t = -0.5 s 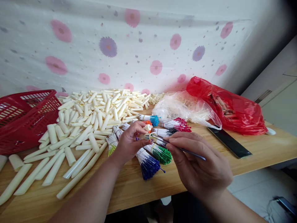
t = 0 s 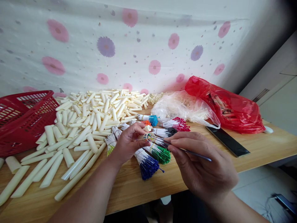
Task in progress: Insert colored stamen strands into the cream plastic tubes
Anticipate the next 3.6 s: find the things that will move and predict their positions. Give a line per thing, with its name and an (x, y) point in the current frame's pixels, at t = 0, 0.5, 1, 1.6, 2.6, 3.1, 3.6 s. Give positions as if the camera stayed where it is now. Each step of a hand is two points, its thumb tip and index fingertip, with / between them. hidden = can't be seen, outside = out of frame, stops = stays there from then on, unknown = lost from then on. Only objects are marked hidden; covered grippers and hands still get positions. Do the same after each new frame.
cream tube with colored stamens: (147, 136) (148, 133) (145, 130) (147, 133) (164, 138) (166, 140) (165, 140)
thin blue-purple pick tool: (182, 149) (231, 140) (183, 155) hidden hidden hidden hidden
left hand: (150, 144)/(145, 137) (149, 142)/(144, 135) (147, 137)/(147, 131) (149, 137)/(149, 132) (160, 141)/(160, 139) stops
right hand: (172, 147)/(172, 146) (200, 138)/(202, 134) (183, 148)/(177, 149) (166, 139)/(167, 142) (167, 141)/(166, 142) (169, 143)/(168, 144) (170, 146)/(172, 147)

